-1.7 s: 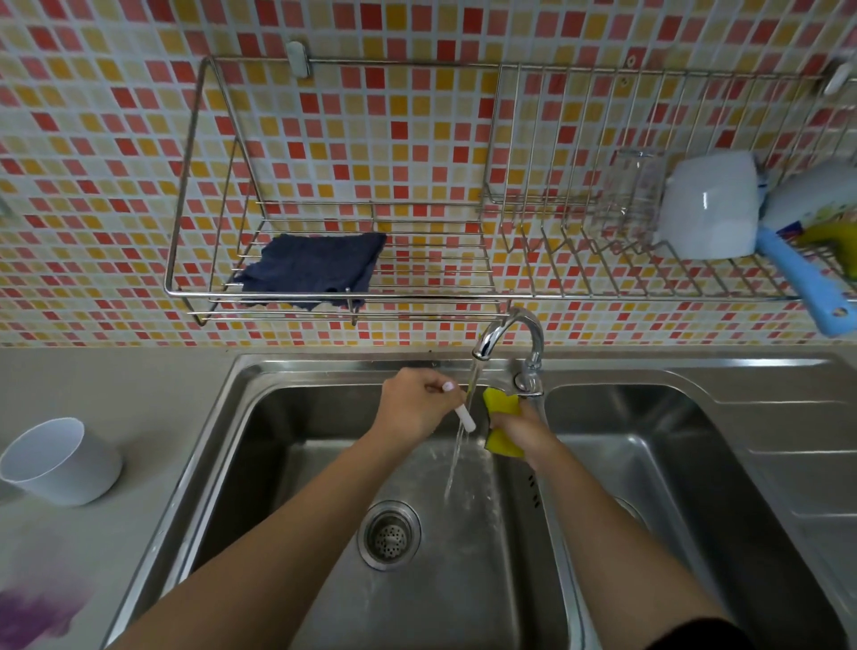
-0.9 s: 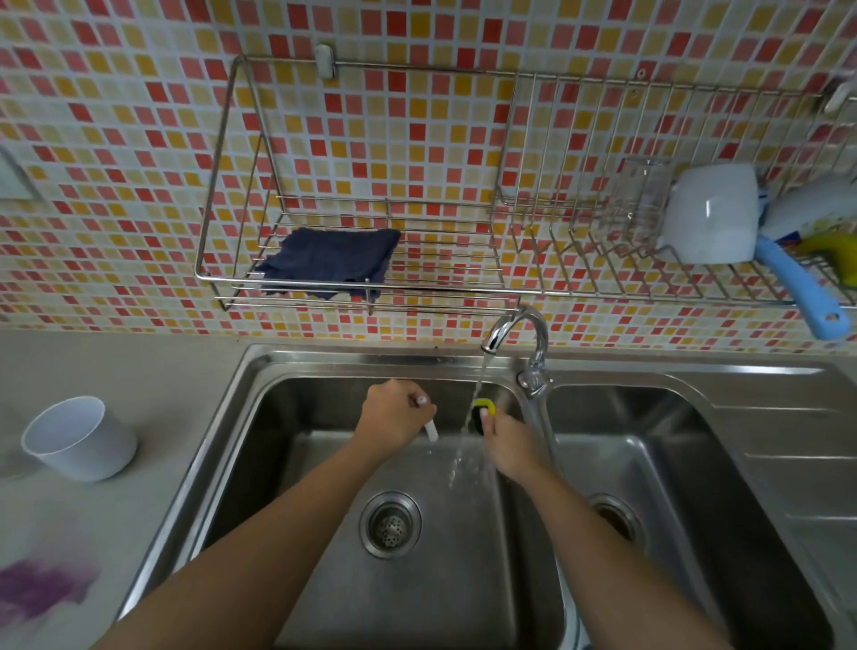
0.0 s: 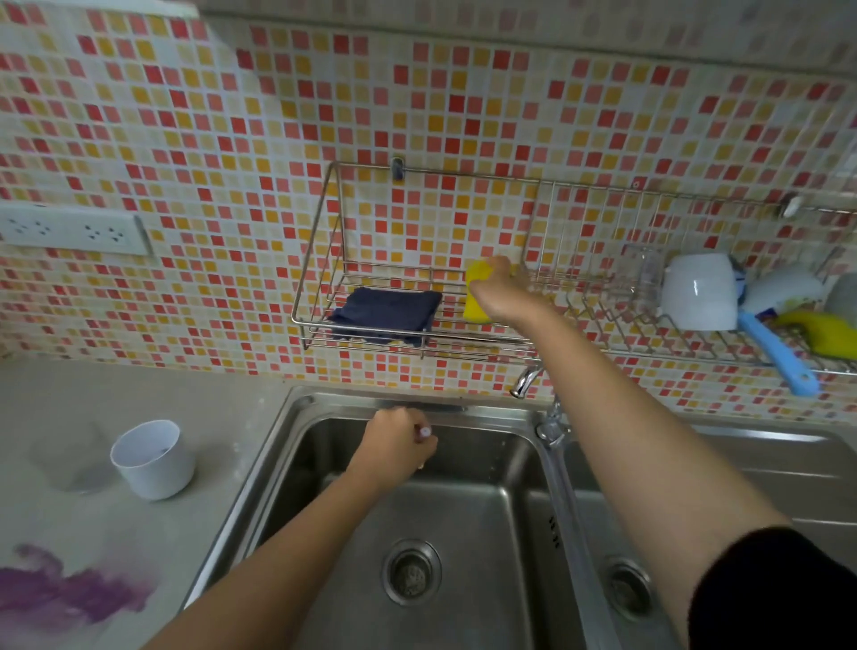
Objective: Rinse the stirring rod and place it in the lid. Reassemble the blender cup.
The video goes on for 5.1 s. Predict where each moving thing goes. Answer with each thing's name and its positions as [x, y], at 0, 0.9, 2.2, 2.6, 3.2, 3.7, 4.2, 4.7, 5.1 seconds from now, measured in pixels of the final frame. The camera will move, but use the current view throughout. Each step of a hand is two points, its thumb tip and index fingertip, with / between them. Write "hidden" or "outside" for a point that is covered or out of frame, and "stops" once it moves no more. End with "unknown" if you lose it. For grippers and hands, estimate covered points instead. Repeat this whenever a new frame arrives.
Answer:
small white stirring rod: [424, 436] [309, 441] [146, 447] [150, 446] [149, 425] [148, 408] hidden hidden hidden
yellow sponge: [478, 291] [472, 312] stops
white blender lid: [153, 460] [153, 460] [151, 459] [153, 459] [150, 428] [182, 409] [158, 431] [133, 423] [134, 418]
clear blender cup: [74, 458] [74, 458] [74, 458] [74, 458] [94, 467] [160, 446] [174, 459] stops
left hand: [429, 433]/[424, 443] [309, 417]/[311, 409] [147, 427]/[164, 420] [146, 435]/[161, 426] [95, 431]/[95, 391] [136, 468]/[129, 424] [163, 472]/[163, 431] stops
right hand: [475, 284]/[493, 258] [392, 489]/[391, 497] [124, 476]/[171, 424] [129, 476]/[172, 424] [123, 463]/[177, 413] [177, 445]/[199, 381] [188, 444]/[156, 392] [111, 443]/[139, 381] [118, 434]/[172, 369]

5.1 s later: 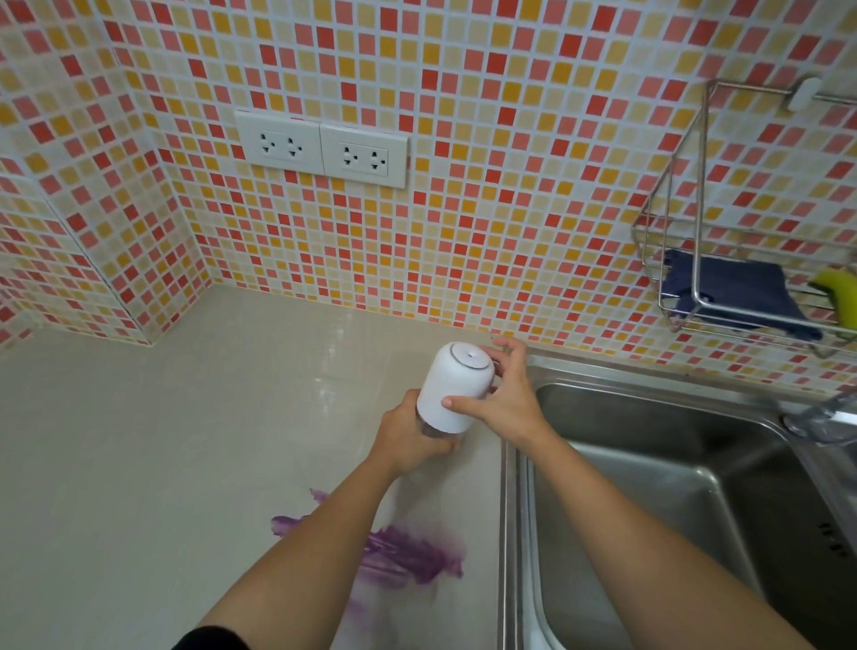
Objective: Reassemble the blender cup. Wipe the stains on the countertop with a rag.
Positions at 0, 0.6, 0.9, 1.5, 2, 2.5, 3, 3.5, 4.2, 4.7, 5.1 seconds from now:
white blender lid: [454, 387] [447, 390] [444, 404] [439, 413] stops
clear blender cup: [433, 425] [431, 437] [430, 442] hidden hidden hidden hidden hidden hidden [432, 453] [432, 453]
dark blue rag: [732, 292] [732, 292] [732, 292] [732, 292] [732, 292] [730, 294] [818, 237] [845, 290] [260, 553] [254, 475] [220, 588]
left hand: [461, 441]/[433, 396] [465, 435]/[428, 395] [450, 454]/[423, 401] [411, 353]/[429, 318] [809, 245]/[788, 236] [723, 278]/[683, 261] outside/[845, 181] [775, 226]/[795, 183] [214, 527]/[212, 479] [296, 468]/[299, 431] [258, 569]/[267, 525]
right hand: [439, 402]/[483, 334] [436, 413]/[470, 352] [448, 435]/[455, 374] [502, 362]/[510, 319] outside [844, 314]/[832, 283] outside outside [291, 555]/[289, 492] [491, 535]/[497, 515] [489, 554]/[516, 513]

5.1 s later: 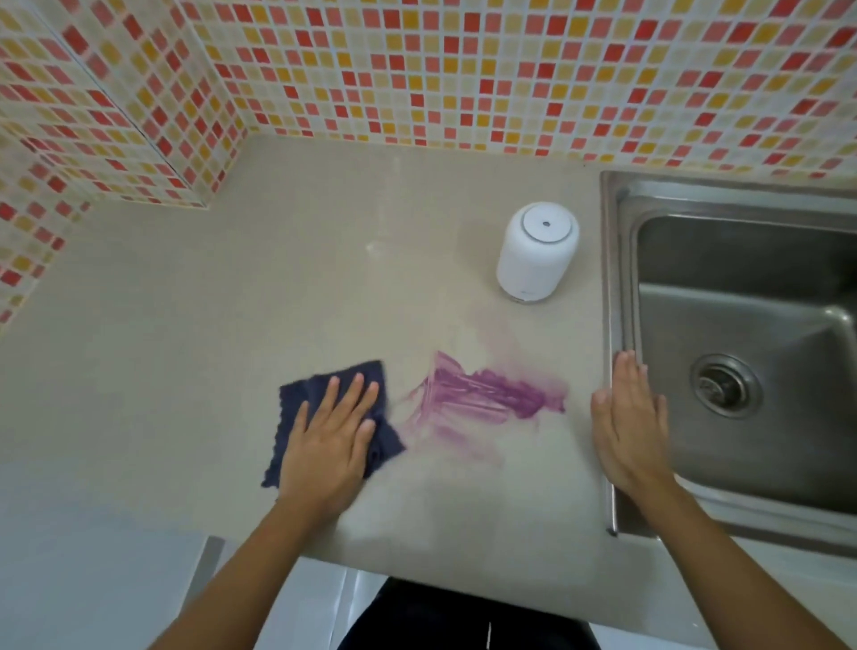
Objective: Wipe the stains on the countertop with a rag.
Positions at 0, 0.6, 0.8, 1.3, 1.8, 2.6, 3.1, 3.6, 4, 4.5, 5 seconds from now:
white blender lid: [537, 251] [537, 251] [537, 251] [537, 251] [600, 158] [613, 152] [639, 146] [623, 204] [596, 223] [508, 252] [500, 255]
dark blue rag: [332, 422] [340, 445] [455, 383] [463, 348] [448, 286] [500, 302] [516, 303] [473, 309] [394, 380] [312, 335] [265, 413]
left hand: [364, 407]/[363, 370] [384, 421]/[375, 383] [503, 376]/[500, 346] [507, 353]/[514, 322] [502, 289]/[501, 256] [539, 336]/[548, 292] [567, 318]/[566, 273] [525, 324]/[535, 296] [444, 384]/[451, 349] [350, 336]/[362, 309] [301, 417]/[302, 369]
right hand: [599, 390]/[623, 353] [605, 392]/[625, 353] [613, 391]/[625, 352] [551, 302]/[578, 228] [557, 210]/[610, 149] [573, 206]/[623, 136] [599, 208]/[650, 126] [585, 259]/[629, 185] [562, 278]/[601, 208] [492, 299]/[518, 235] [529, 357]/[577, 300]

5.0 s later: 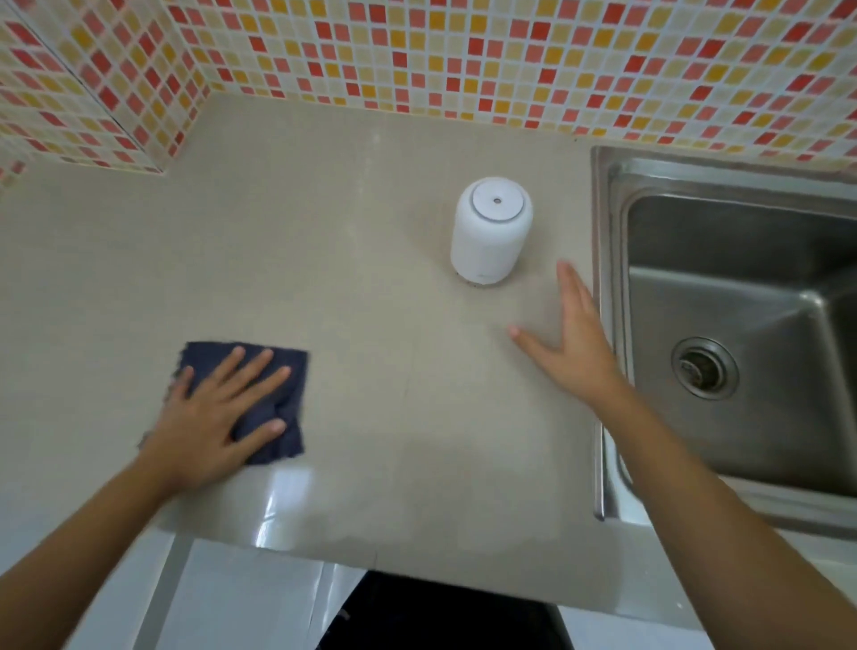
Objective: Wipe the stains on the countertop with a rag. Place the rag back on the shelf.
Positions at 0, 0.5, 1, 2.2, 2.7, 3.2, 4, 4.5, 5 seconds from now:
dark blue rag: [234, 401] [289, 452] [396, 529] [484, 544] [528, 437] [521, 526] [755, 297] outside outside
left hand: [274, 404]/[275, 352] [327, 465]/[341, 417] [408, 533]/[413, 480] [510, 538]/[500, 482] [569, 449]/[574, 406] [528, 462]/[518, 414] [724, 252]/[737, 219] unknown
right hand: [519, 339]/[570, 279] [561, 408]/[582, 368] [569, 418]/[577, 371] [686, 521]/[682, 456] [680, 513]/[673, 457] [586, 467]/[581, 446] [846, 296]/outside unknown

